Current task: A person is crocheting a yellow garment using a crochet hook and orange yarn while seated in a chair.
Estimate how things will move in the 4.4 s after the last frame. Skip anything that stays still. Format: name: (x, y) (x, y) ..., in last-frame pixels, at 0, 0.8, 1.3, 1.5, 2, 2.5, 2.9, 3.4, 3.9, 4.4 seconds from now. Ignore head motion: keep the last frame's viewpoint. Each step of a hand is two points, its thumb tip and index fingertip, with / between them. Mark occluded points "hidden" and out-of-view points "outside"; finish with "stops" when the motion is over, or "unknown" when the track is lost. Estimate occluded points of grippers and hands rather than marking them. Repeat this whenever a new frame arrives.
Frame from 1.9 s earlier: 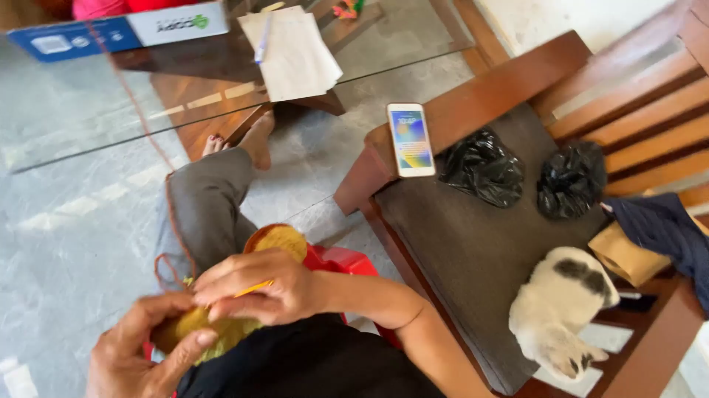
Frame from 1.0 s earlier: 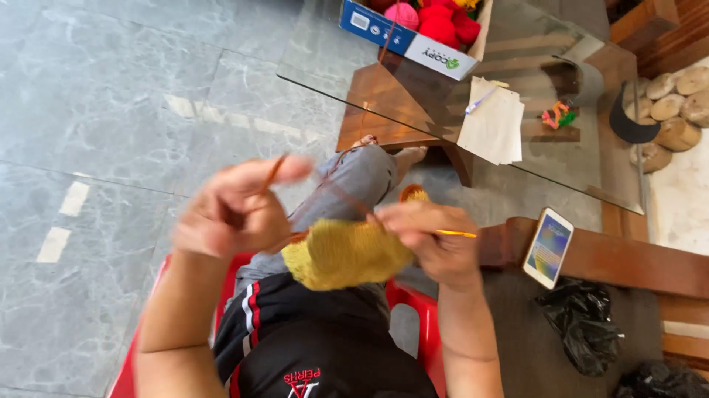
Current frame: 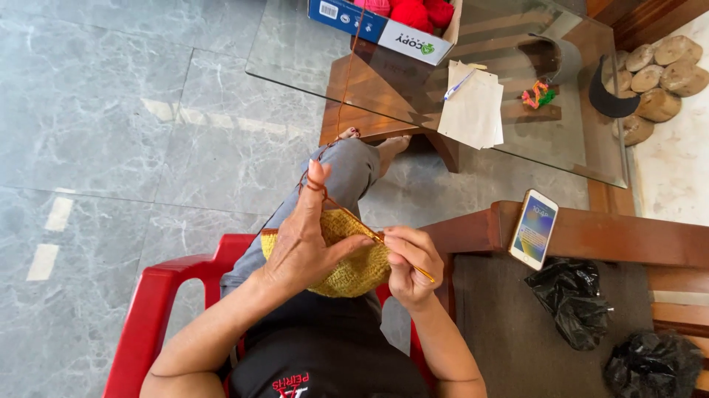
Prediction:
gold crochet hook: (397, 250) (380, 265) (380, 242) (383, 246) (418, 250) (430, 239) (417, 250) (391, 243) (417, 224) (393, 231)
orange yarn strand: (315, 185) (312, 179) (314, 176) (315, 176) (330, 177) (342, 181) (337, 185) (337, 180) (338, 173) (343, 183)
left hand: (370, 242)/(314, 157) (360, 249)/(316, 169) (365, 233)/(318, 168) (358, 233)/(318, 172) (369, 245)/(336, 171) (371, 243)/(353, 170) (370, 247)/(345, 181) (363, 249)/(349, 174) (353, 225)/(353, 169) (369, 238)/(358, 176)
right hand: (390, 258)/(387, 239) (372, 266)/(374, 266) (378, 250)/(376, 243) (377, 252)/(374, 246) (418, 252)/(407, 246) (442, 237)/(432, 237) (419, 249)/(409, 245) (379, 238)/(375, 237) (425, 225)/(416, 221) (388, 227)/(385, 224)

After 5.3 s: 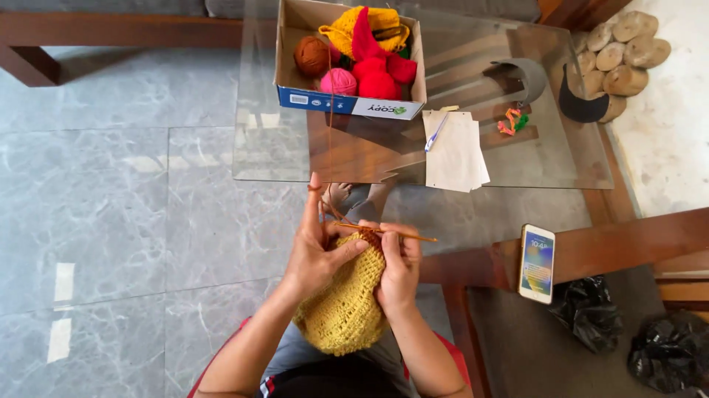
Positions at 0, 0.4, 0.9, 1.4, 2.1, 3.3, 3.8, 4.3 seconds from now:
yellow crochet piece with orange edging: (343, 298) (328, 302) (330, 287) (326, 287) (319, 289) (321, 297) (324, 287) (330, 272)
gold crochet hook: (384, 231) (376, 245) (406, 245) (390, 235) (376, 252) (373, 272) (409, 260) (396, 223)
orange yarn strand: (316, 189) (317, 191) (320, 183) (326, 199) (319, 199) (330, 216) (315, 223) (312, 184)
left hand: (363, 245)/(312, 182) (366, 244)/(313, 176) (347, 235)/(328, 174) (355, 239)/(338, 189) (353, 256)/(333, 186) (350, 255)/(348, 213) (344, 256)/(340, 241) (332, 225)/(331, 165)
right hand: (391, 232)/(383, 228) (366, 245)/(369, 244) (404, 243)/(398, 237) (395, 234)/(387, 233) (364, 251)/(355, 238) (360, 265)/(368, 274) (404, 253)/(411, 261) (390, 218)/(400, 221)

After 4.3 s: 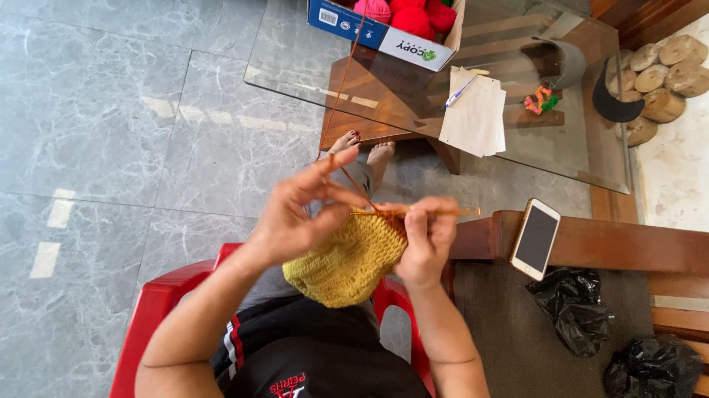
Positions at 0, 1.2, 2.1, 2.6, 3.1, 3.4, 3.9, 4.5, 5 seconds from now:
yellow crochet piece with orange edging: (343, 260) (325, 228) (340, 226) (330, 222) (333, 228) (326, 229) (332, 228) (333, 235) (329, 235)
gold crochet hook: (417, 212) (398, 204) (399, 222) (399, 235) (396, 240) (413, 247) (401, 246) (400, 260) (409, 268)
orange yarn strand: (332, 164) (316, 149) (318, 167) (329, 181) (333, 188) (327, 190) (331, 194) (335, 196) (334, 202)
left hand: (350, 210)/(355, 145) (345, 182)/(390, 177) (329, 195)/(327, 198) (363, 234)/(336, 162) (358, 241)/(349, 181) (352, 235)/(349, 182) (361, 234)/(347, 181) (357, 241)/(362, 195) (356, 248)/(362, 206)
right hand: (411, 207)/(421, 211) (396, 200)/(398, 202) (398, 219)/(397, 222) (394, 232)/(405, 234) (393, 237)/(395, 235) (415, 246)/(414, 247) (398, 246)/(379, 234) (393, 263)/(397, 254) (407, 270)/(408, 258)

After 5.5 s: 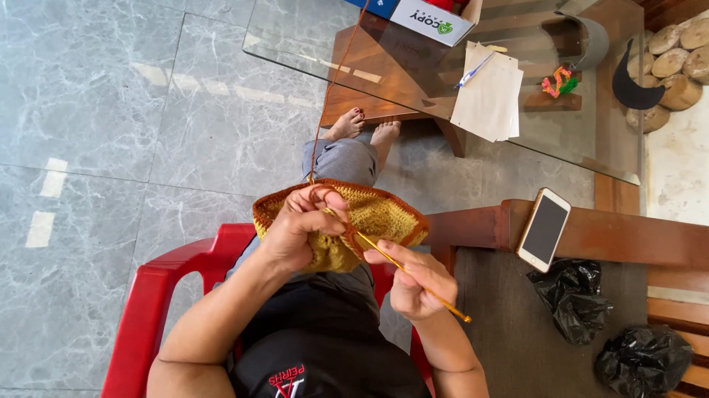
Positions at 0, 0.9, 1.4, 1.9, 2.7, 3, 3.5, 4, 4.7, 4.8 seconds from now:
yellow crochet piece with orange edging: (338, 227) (331, 224) (343, 231) (346, 224) (333, 229) (336, 229) (331, 235) (338, 237) (336, 176) (326, 179)
gold crochet hook: (399, 265) (413, 224) (418, 221) (401, 248) (422, 236) (374, 231) (422, 237) (406, 219) (396, 183) (381, 184)
orange yarn strand: (321, 190) (339, 189) (315, 175) (334, 170) (325, 177) (323, 176) (324, 176) (328, 179) (296, 133) (279, 151)
left hand: (341, 229)/(344, 203) (386, 240)/(374, 187) (335, 198)/(313, 206) (370, 242)/(340, 155) (355, 238)/(339, 168) (357, 238)/(332, 168) (359, 238)/(339, 167) (343, 221)/(347, 185) (287, 196)/(302, 166) (272, 173)/(276, 178)
right hand: (412, 281)/(409, 271) (414, 221)/(408, 222) (426, 218)/(418, 219) (388, 249)/(398, 244) (419, 221)/(409, 238) (364, 240)/(369, 238) (429, 238)/(420, 236) (402, 216)/(397, 213) (391, 189)/(381, 186) (376, 185)/(373, 187)

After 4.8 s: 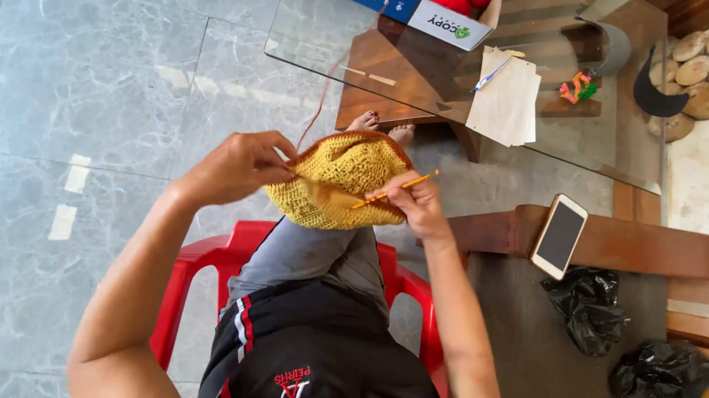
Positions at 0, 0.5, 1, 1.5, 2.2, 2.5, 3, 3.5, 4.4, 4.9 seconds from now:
yellow crochet piece with orange edging: (341, 182) (338, 183) (352, 191) (375, 192) (390, 184) (391, 176) (375, 177) (357, 184) (395, 208) (360, 203)
gold crochet hook: (395, 189) (397, 209) (414, 223) (427, 228) (421, 233) (426, 223) (383, 217) (382, 231) (443, 262) (432, 263)
orange yarn strand: (297, 155) (226, 92) (304, 177) (336, 152) (334, 211) (340, 172) (342, 157) (312, 162) (392, 180) (360, 178)
left hand: (290, 176)/(292, 180) (192, 81)/(220, 55) (341, 229)/(337, 234) (365, 199)/(362, 193) (312, 239)/(322, 237) (372, 242)/(339, 147) (359, 218)/(342, 152) (323, 224)/(320, 149) (414, 256)/(399, 167) (374, 244)/(375, 170)
right hand: (390, 190)/(387, 192) (396, 210)/(386, 213) (409, 227)/(401, 225) (423, 231)/(415, 230) (421, 233)/(414, 234) (428, 225)/(424, 221) (375, 220)/(386, 217) (381, 230)/(367, 213) (434, 262)/(439, 257) (432, 261)/(433, 259)

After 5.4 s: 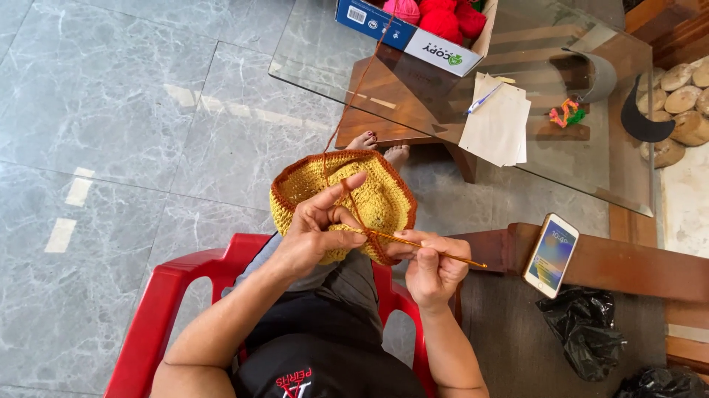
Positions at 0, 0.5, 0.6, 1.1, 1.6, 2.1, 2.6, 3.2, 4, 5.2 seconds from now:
gold crochet hook: (427, 248) (424, 244) (424, 242) (420, 245) (412, 252) (423, 243) (402, 257) (418, 257) (416, 227) (396, 229)
orange yarn strand: (345, 185) (339, 189) (343, 187) (342, 186) (345, 188) (339, 184) (356, 207) (342, 193) (364, 204) (344, 196)
left hand: (367, 239)/(362, 174) (361, 234)/(355, 176) (369, 239)/(360, 177) (370, 240)/(356, 177) (377, 239)/(356, 176) (371, 245)/(352, 177) (383, 248)/(359, 186) (366, 231)/(356, 176) (385, 252)/(382, 200) (371, 244)/(356, 183)
right hand: (433, 249)/(432, 248) (430, 246)/(426, 242) (427, 243)/(424, 239) (420, 245)/(418, 241) (407, 248)/(392, 238) (427, 247)/(424, 242) (388, 253)/(391, 255) (420, 259)/(418, 252) (420, 222)/(415, 226) (398, 236)/(398, 234)

